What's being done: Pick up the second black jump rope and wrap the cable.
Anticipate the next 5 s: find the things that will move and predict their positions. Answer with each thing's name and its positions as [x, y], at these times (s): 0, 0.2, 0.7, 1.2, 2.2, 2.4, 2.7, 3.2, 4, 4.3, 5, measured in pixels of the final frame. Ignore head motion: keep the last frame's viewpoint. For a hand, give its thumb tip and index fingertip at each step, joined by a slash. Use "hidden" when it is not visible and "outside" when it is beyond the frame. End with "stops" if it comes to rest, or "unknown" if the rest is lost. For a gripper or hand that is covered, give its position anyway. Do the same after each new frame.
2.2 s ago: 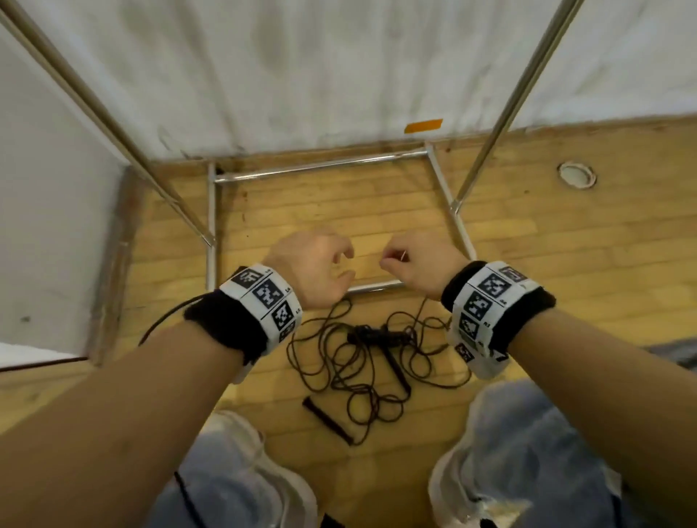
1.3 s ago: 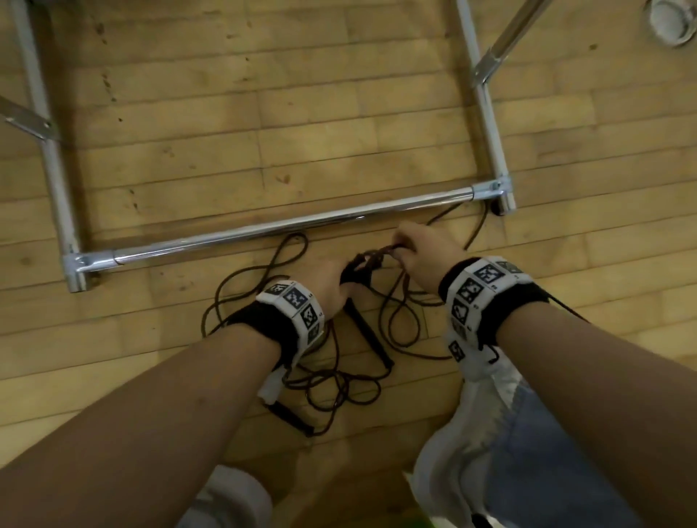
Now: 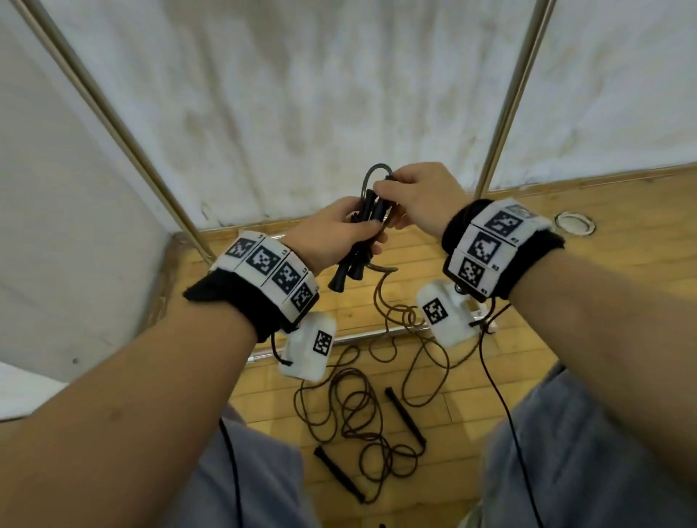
black jump rope with brownish cable: [364, 229] [367, 223] [303, 173] [286, 189] [288, 179] [318, 196] [346, 201] [356, 218] [354, 220] [344, 206] [358, 218]
left hand: [378, 217]/[383, 211] [366, 202]/[371, 210] [328, 176]/[331, 172] [303, 182]/[304, 189] [307, 170]/[307, 173] [336, 189]/[334, 189] [368, 228]/[368, 211] [371, 239]/[355, 250] [354, 231]/[351, 240] [345, 217]/[344, 216] [350, 237]/[351, 214]
right hand: [375, 183]/[378, 201] [385, 175]/[385, 193] [341, 213]/[341, 242] [388, 176]/[419, 204] [347, 209]/[353, 236] [362, 195]/[362, 197] [356, 172]/[350, 164] [375, 167]/[370, 185] [360, 191]/[363, 205] [365, 169]/[379, 200] [370, 161]/[371, 192]

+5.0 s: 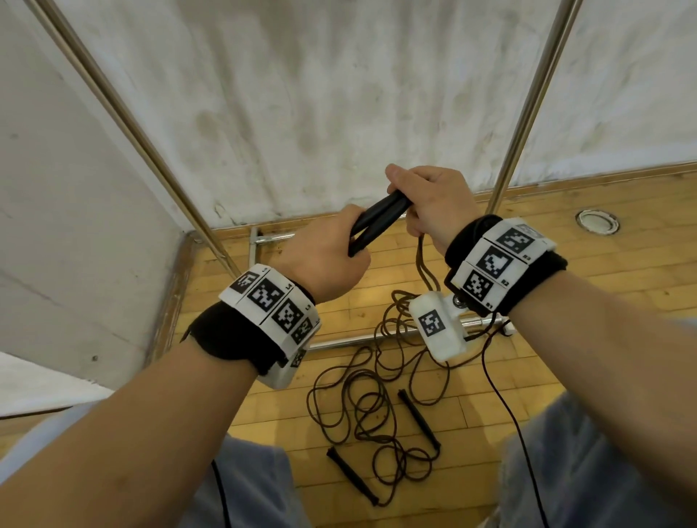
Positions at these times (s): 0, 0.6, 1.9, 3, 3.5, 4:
black jump rope with brownish cable: [376, 222] [380, 227] [325, 173] [331, 177] [288, 165] [319, 208]
left hand: [366, 240]/[367, 217] [382, 237]/[385, 227] [335, 177]/[340, 189] [343, 180]/[351, 183] [292, 169]/[287, 161] [325, 213]/[308, 227]
right hand: [388, 163]/[389, 194] [387, 161]/[421, 209] [373, 210]/[372, 215] [342, 264]/[347, 270] [351, 245]/[367, 272] [378, 219]/[383, 239]

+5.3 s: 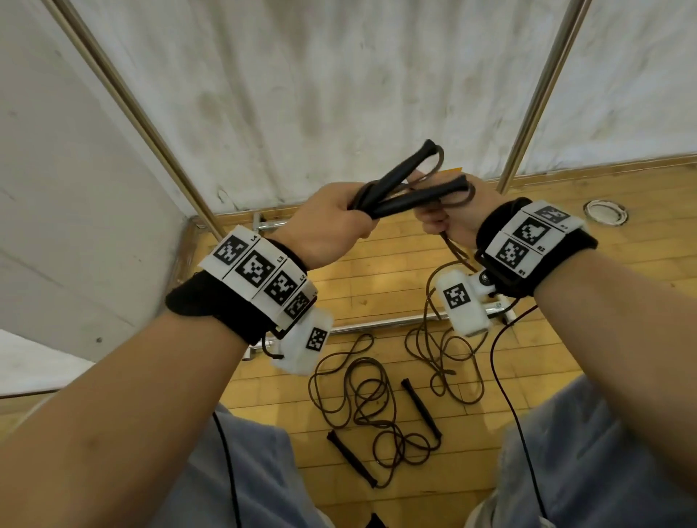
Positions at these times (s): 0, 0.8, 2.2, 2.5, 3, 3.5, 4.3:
black jump rope with brownish cable: [381, 199] [376, 184] [383, 215] [379, 201] [374, 211] [405, 228] [359, 159]
left hand: [366, 225]/[372, 224] [381, 185]/[373, 185] [393, 236]/[369, 222] [376, 218]/[363, 215] [357, 224]/[353, 217] [404, 229]/[395, 242] [347, 141]/[342, 151]
right hand: [405, 176]/[411, 190] [366, 228]/[364, 251] [397, 178]/[393, 213] [370, 183]/[385, 229] [391, 172]/[393, 211] [432, 168]/[448, 201] [373, 200]/[383, 251]

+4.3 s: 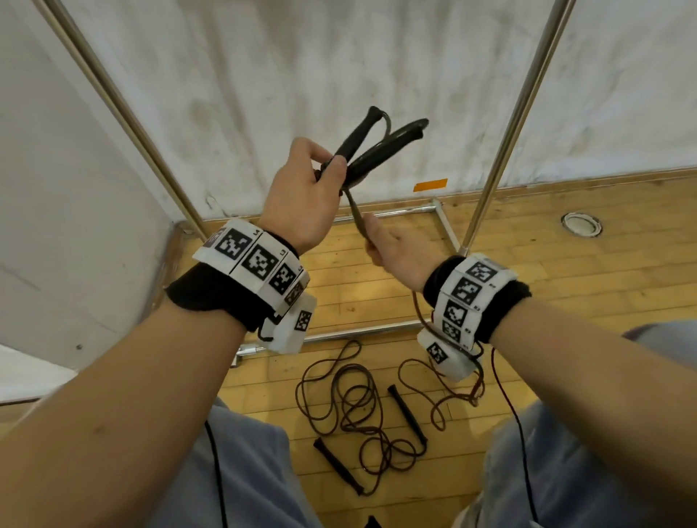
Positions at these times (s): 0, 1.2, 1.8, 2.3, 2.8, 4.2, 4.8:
black jump rope with brownish cable: [348, 169] [319, 194] [361, 239] [371, 257] [356, 187] [371, 231] [374, 250]
left hand: [338, 151]/[332, 161] [326, 195]/[304, 196] [372, 253]/[352, 227] [366, 262]/[360, 259] [359, 192]/[353, 179] [376, 250]/[360, 233] [377, 253]/[367, 251]
right hand: [362, 208]/[372, 257] [336, 229]/[367, 257] [363, 205]/[374, 232] [384, 201]/[396, 229] [373, 190]/[375, 226] [388, 191]/[396, 215] [376, 202]/[404, 224]

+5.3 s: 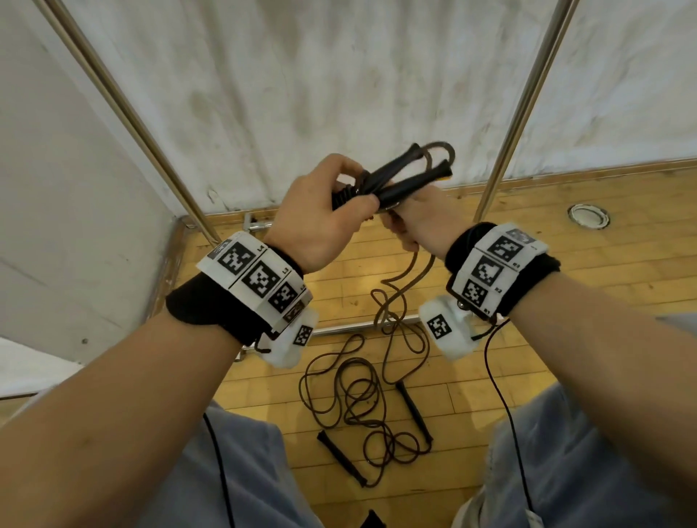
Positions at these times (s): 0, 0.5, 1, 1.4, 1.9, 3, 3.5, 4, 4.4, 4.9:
black jump rope with brownish cable: [376, 191] [379, 180] [332, 182] [332, 189] [353, 214] [387, 234] [373, 178] [358, 159] [349, 172] [353, 222]
left hand: [374, 192]/[371, 181] [380, 180]/[372, 189] [338, 191]/[319, 173] [339, 194]/[318, 187] [350, 231]/[337, 217] [400, 251]/[389, 242] [376, 180]/[366, 168] [364, 158]/[352, 164] [357, 177]/[335, 161] [353, 236]/[346, 217]
right hand: [379, 192]/[379, 219] [356, 226]/[345, 236] [359, 208]/[359, 230] [357, 220]/[377, 249] [376, 208]/[379, 230] [396, 188]/[396, 206] [383, 198]/[371, 212] [374, 202]/[360, 206] [375, 207]/[373, 228] [372, 218]/[384, 248]

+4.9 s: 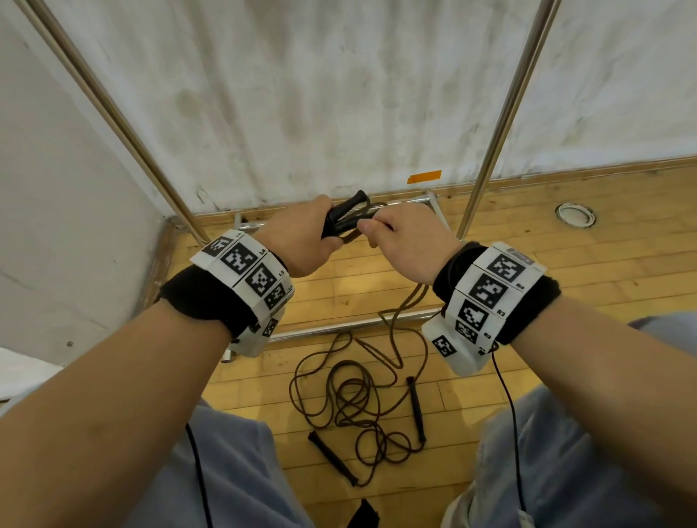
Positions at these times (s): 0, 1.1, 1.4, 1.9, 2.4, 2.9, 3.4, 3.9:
black jump rope with brownish cable: [340, 221] [359, 187] [365, 193] [319, 172] [363, 233] [385, 237] [349, 182] [369, 189]
left hand: [341, 234]/[333, 216] [369, 184]/[345, 175] [371, 188]/[360, 182] [331, 177]/[307, 160] [365, 248]/[358, 219] [395, 246]/[386, 236] [357, 175]/[348, 177] [377, 184]/[372, 183]
right hand: [359, 216]/[371, 246] [373, 188]/[373, 209] [363, 221]/[364, 240] [363, 211]/[367, 238] [367, 199]/[378, 222] [376, 185]/[395, 217] [372, 187]/[359, 200] [354, 235]/[354, 246]

